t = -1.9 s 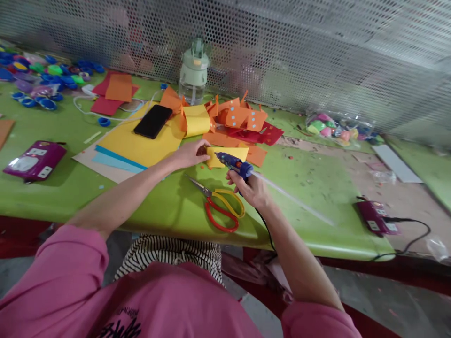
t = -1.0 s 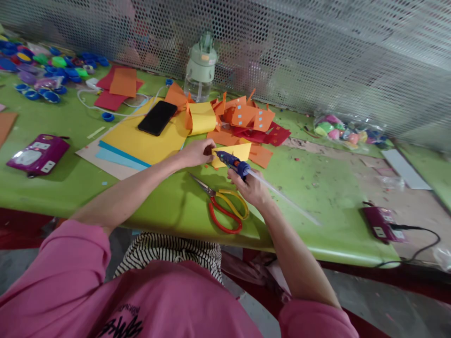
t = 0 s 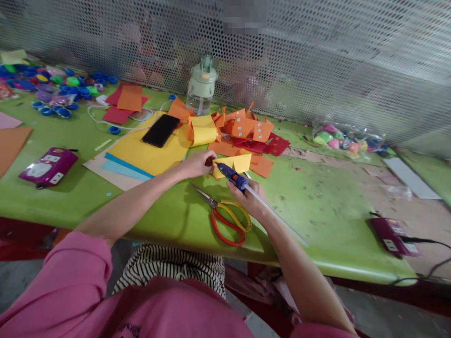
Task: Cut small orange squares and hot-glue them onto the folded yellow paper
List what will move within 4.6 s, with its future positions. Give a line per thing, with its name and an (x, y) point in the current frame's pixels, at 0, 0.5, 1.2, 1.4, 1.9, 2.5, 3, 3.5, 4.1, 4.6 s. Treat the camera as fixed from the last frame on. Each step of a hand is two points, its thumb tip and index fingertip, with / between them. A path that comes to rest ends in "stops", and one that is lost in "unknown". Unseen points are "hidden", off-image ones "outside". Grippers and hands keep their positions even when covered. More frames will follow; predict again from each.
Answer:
blue hot glue gun: (234, 177) (233, 178) (233, 177) (232, 177) (232, 178) (263, 178) (276, 193) stops
right hand: (226, 181)/(236, 189) (224, 183)/(236, 190) (225, 180)/(236, 190) (225, 181)/(237, 190) (224, 181)/(236, 190) (251, 183)/(261, 187) (229, 184)/(224, 182) (224, 185)/(218, 182) (220, 183)/(220, 184) (217, 181)/(216, 175)

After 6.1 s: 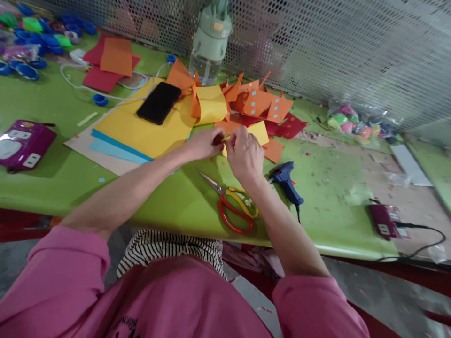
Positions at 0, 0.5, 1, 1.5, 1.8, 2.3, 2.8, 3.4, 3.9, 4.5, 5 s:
blue hot glue gun: (285, 180) (285, 180) (285, 180) (285, 180) (285, 180) (285, 180) (285, 180) (285, 180) (284, 177) (253, 155) (246, 156)
folded yellow paper with notch: (247, 134) (237, 144) (229, 147) (230, 149) (229, 149) (230, 148) (234, 143) stops
left hand: (221, 146)/(223, 143) (221, 142)/(220, 141) (219, 138)/(220, 135) (221, 142)/(222, 137) (221, 139)/(220, 138) (221, 126)/(222, 135) (222, 145)/(215, 144) (219, 142)/(215, 143) stops
right hand: (230, 138)/(227, 138) (240, 150)/(240, 142) (238, 144)/(236, 144) (239, 143)/(237, 144) (239, 144)/(236, 143) (240, 144)/(237, 144) (241, 141)/(240, 139) (239, 154)/(236, 157) (284, 189)/(288, 179) (245, 164)/(245, 172) (239, 163)/(239, 169)

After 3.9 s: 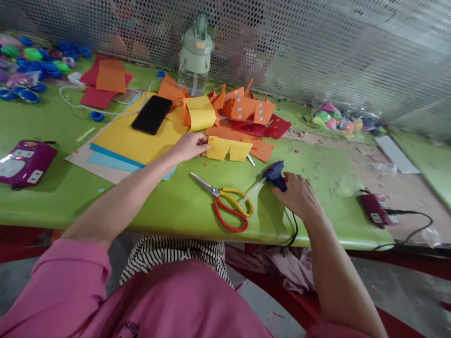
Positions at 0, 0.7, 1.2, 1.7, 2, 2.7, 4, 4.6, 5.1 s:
blue hot glue gun: (276, 176) (241, 157) (235, 158) (235, 158) (235, 158) (235, 159) (287, 185) stops
right hand: (276, 187)/(279, 177) (234, 166)/(237, 174) (229, 165)/(232, 171) (227, 165)/(231, 169) (227, 166)/(228, 168) (226, 165)/(227, 168) (221, 166)/(218, 166) (221, 148)/(219, 149) (219, 147)/(218, 148)

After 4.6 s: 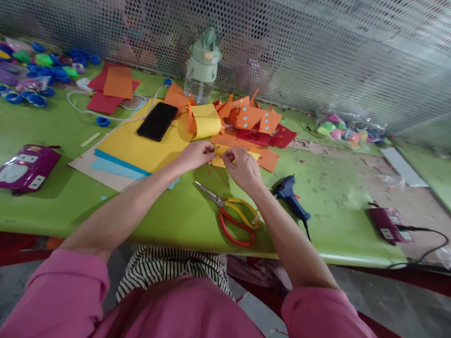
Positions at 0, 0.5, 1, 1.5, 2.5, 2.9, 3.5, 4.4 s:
blue hot glue gun: (289, 194) (289, 194) (289, 194) (289, 194) (289, 194) (289, 194) (285, 193) (250, 176)
folded yellow paper with notch: (233, 156) (233, 155) (237, 160) (242, 162) (239, 159) (235, 155) stops
left hand: (215, 155)/(212, 157) (218, 155)/(214, 157) (218, 155)/(214, 157) (220, 164)/(215, 164) (217, 159)/(213, 161) (214, 154)/(211, 151) (212, 154)/(211, 151) (216, 154)/(215, 150)
right hand: (225, 156)/(223, 157) (223, 155)/(222, 156) (248, 173)/(250, 176) (230, 175)/(222, 167) (259, 172)/(257, 174) (229, 177)/(229, 179) (272, 189)/(268, 182) (236, 179)/(242, 189)

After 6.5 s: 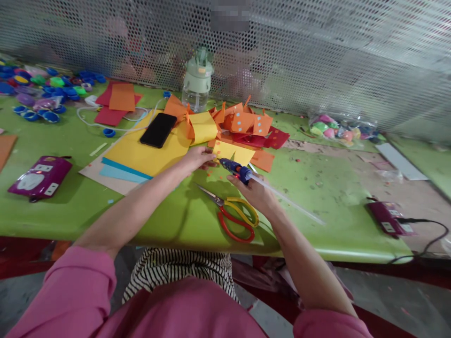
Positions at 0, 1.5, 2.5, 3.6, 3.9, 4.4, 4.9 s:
blue hot glue gun: (237, 170) (254, 177) (281, 194) stops
right hand: (227, 173)/(235, 182) (245, 181)/(251, 185) (230, 171)/(229, 172) (222, 168)/(227, 166) (225, 162)/(230, 159) (222, 158)/(228, 159) (226, 161)/(223, 160)

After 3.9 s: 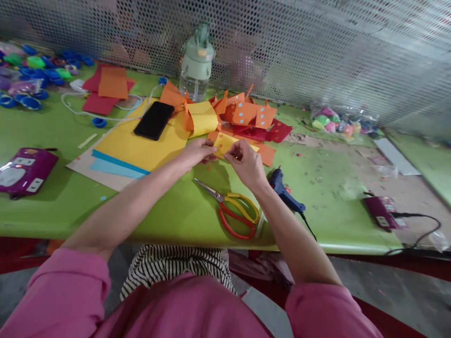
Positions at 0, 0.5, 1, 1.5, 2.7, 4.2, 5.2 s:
left hand: (217, 148)/(217, 147) (219, 150)/(218, 148) (218, 149)/(218, 147) (217, 150)/(218, 147) (220, 144)/(219, 135) (225, 150)/(230, 150) (225, 150)/(226, 151)
right hand: (226, 155)/(232, 153) (223, 152)/(229, 153) (227, 155)/(224, 154) (219, 165)/(221, 153) (241, 145)/(240, 144) (226, 144)/(226, 142) (234, 138)/(232, 142)

